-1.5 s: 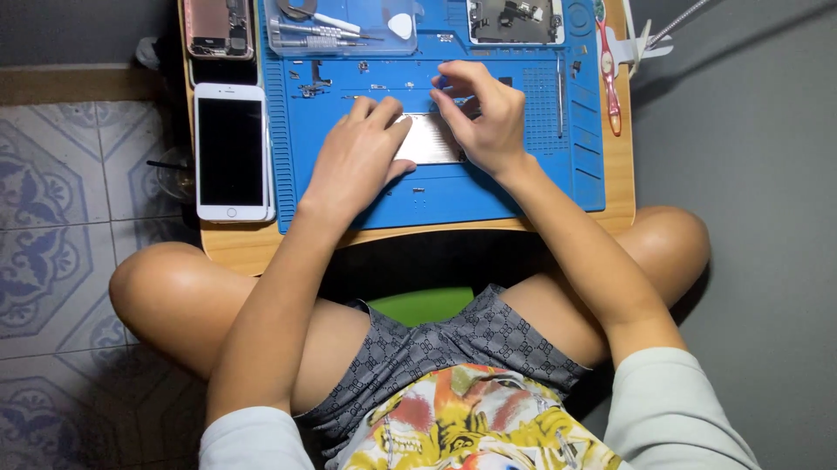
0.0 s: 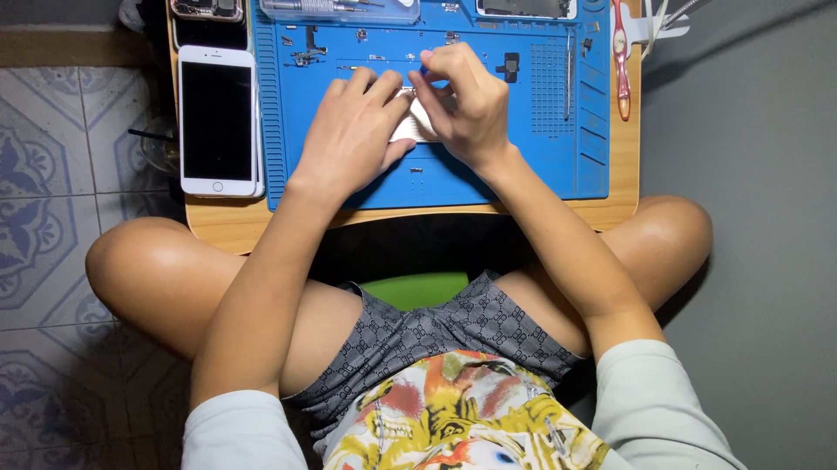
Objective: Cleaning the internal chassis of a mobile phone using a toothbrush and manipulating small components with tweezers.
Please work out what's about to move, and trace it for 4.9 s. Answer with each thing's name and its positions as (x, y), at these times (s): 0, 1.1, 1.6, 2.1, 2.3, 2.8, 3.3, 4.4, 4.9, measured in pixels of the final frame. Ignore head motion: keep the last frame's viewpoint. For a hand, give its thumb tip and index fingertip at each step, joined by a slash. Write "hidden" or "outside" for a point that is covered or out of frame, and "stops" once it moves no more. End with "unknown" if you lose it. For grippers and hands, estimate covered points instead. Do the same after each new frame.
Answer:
small blue precision screwdriver: (422, 72) (415, 66) (416, 67) (414, 57) (414, 63) (416, 59) (428, 51) (458, 29) hidden
left hand: (406, 136)/(399, 98) (406, 133)/(399, 94) (405, 132)/(395, 97) (405, 131)/(398, 92) (405, 131)/(396, 95) (405, 130)/(398, 89) (404, 130)/(401, 87) (409, 91)/(416, 88) (417, 99)/(418, 99)
right hand: (414, 72)/(421, 58) (415, 67)/(405, 43) (412, 68)/(403, 47) (414, 65)/(403, 33) (411, 66)/(402, 39) (415, 67)/(406, 32) (426, 56)/(429, 15) (475, 21)/(483, 9) outside

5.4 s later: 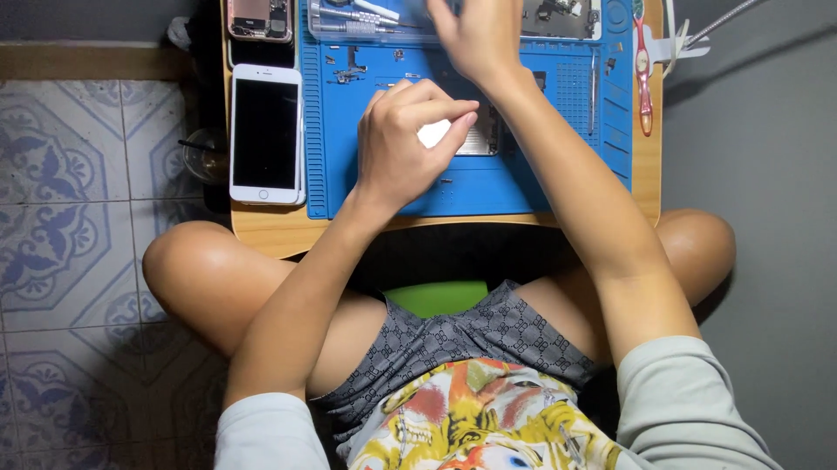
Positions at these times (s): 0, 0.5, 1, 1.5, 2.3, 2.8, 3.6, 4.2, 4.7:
metal tweezers: (594, 93) (594, 93) (599, 82) (598, 95) (556, 111) (554, 110) (494, 76) (504, 87) (492, 92)
left hand: (466, 114)/(470, 111) (476, 127)/(470, 131) (480, 130)/(476, 131) (485, 136)/(480, 133) (483, 137)/(482, 136) (485, 135)/(483, 137) (440, 126)/(429, 110) stops

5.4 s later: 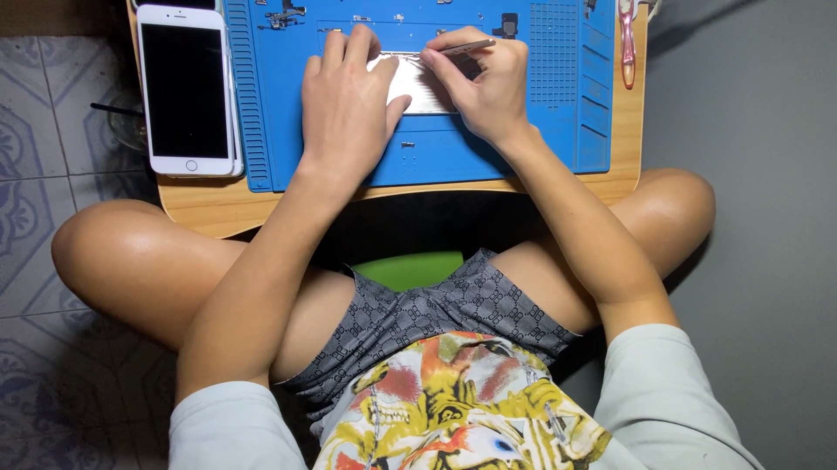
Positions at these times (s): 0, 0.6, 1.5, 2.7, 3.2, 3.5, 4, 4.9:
metal phone chassis: (408, 84) (407, 83) (407, 83) (403, 92) (417, 72) (410, 98) (400, 130) (395, 125)
red and white toothbrush: (626, 17) (626, 17) (626, 17) (626, 17) (619, 12) (629, 13) (492, 77) (479, 70)
metal tweezers: (454, 51) (456, 52) (462, 36) (592, 37) (577, 43) stops
left hand: (398, 90)/(384, 67) (397, 90)/(383, 67) (400, 90)/(384, 67) (411, 119)/(396, 53) (426, 85)/(400, 59) (404, 95)/(405, 64) (403, 96)/(410, 64) (396, 99)/(406, 57)
right hand: (428, 53)/(425, 47) (427, 52)/(426, 45) (436, 29)/(440, 23) (573, 40)/(574, 10) (615, 25)/(626, 16) (623, 28)/(630, 11) (492, 79)/(492, 70) (478, 77)/(477, 65)

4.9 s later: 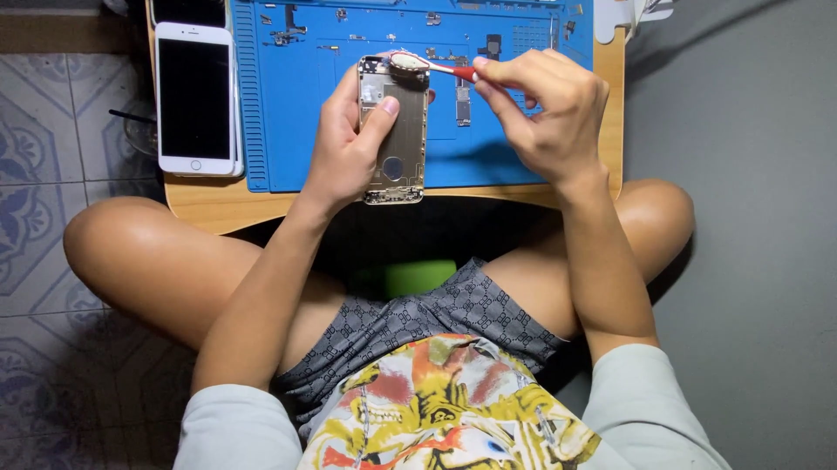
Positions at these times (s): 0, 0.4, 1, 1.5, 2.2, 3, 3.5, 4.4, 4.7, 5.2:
metal phone chassis: (394, 129) (397, 130) (386, 115) (380, 112) (369, 104) (375, 111) (375, 109) (368, 104) (379, 113) (394, 119)
red and white toothbrush: (467, 73) (446, 102) (475, 72) (465, 102) (456, 93) (464, 81) (461, 95) (454, 121) (460, 104) (466, 74)
left hand: (395, 105)/(404, 66) (398, 108)/(405, 63) (382, 98)/(392, 69) (377, 95)/(388, 64) (363, 78)/(380, 62) (370, 81)/(385, 59) (374, 85)/(386, 60) (365, 78)/(371, 49) (378, 91)/(385, 57) (395, 99)/(394, 53)
right hand: (472, 84)/(470, 73) (461, 98)/(459, 88) (482, 85)/(480, 77) (475, 103)/(475, 91) (467, 93)/(465, 84) (469, 90)/(469, 77) (471, 98)/(469, 86) (468, 116)/(464, 105) (473, 102)/(471, 89) (475, 79)/(476, 60)

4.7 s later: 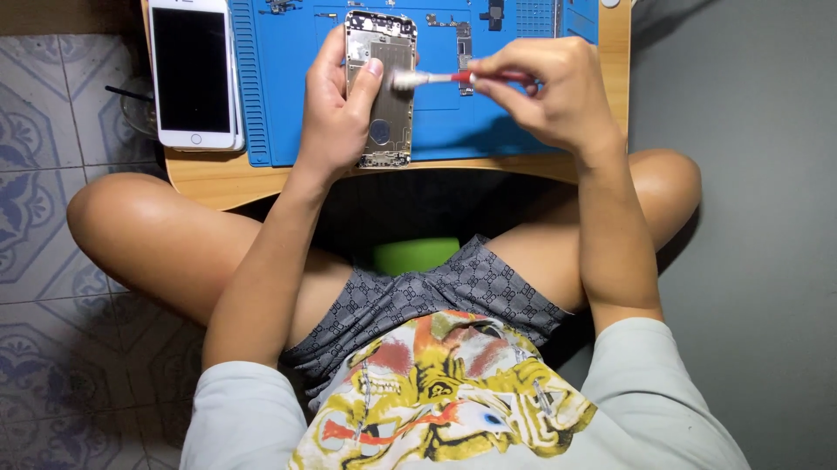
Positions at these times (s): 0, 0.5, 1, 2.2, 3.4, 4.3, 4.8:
metal phone chassis: (381, 90) (396, 96) (404, 99) (389, 97) (397, 110) stops
red and white toothbrush: (464, 77) (472, 43) (459, 50) (475, 48) (453, 57) (474, 44) (472, 49)
left hand: (379, 67)/(386, 30) (397, 75)/(396, 26) (404, 82)/(397, 15) (387, 79)/(368, 10) (415, 88)/(387, 30) (418, 79)/(398, 27) (413, 77)/(398, 31)
right hand: (477, 78)/(476, 65) (480, 53)/(481, 33) (472, 58)/(472, 39) (483, 56)/(482, 36) (465, 63)/(470, 48) (483, 51)/(486, 36) (480, 54)/(482, 37)

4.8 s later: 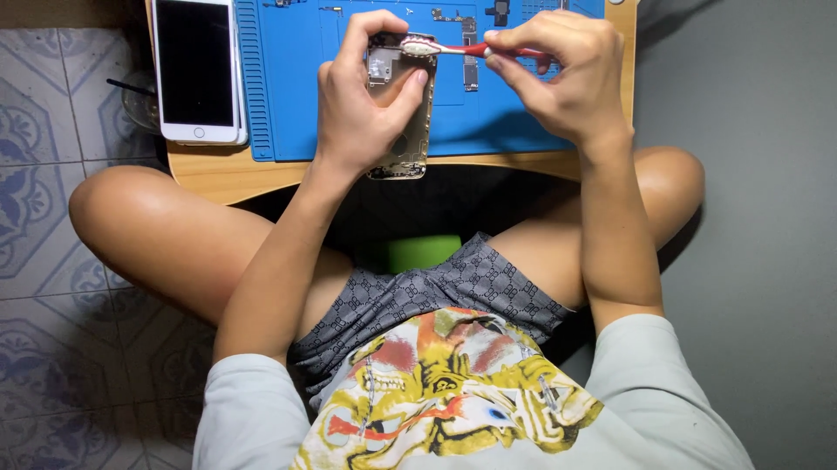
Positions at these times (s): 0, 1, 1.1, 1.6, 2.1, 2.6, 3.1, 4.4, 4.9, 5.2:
metal phone chassis: (399, 106) (394, 102) (389, 100) (398, 98) (411, 95) (394, 81) (387, 81) (287, 51) (287, 48) (300, 46)
red and white toothbrush: (477, 50) (462, 50) (477, 44) (473, 48) (469, 44) (450, 55) (457, 45) (430, 77) (432, 61) (439, 55)
left hand: (418, 77)/(405, 31) (411, 76)/(392, 23) (405, 71)/(383, 19) (404, 75)/(398, 22) (410, 70)/(404, 2) (348, 35)/(402, 7) (333, 34)/(403, 9) (184, 61)/outside (194, 63)/outside (196, 64)/outside
right hand: (485, 54)/(488, 38) (473, 58)/(475, 41) (486, 50)/(488, 33) (486, 55)/(486, 40) (479, 53)/(481, 39) (456, 68)/(457, 52) (460, 67)/(458, 50) (441, 99)/(433, 78) (441, 93)/(431, 78) (452, 72)/(445, 46)

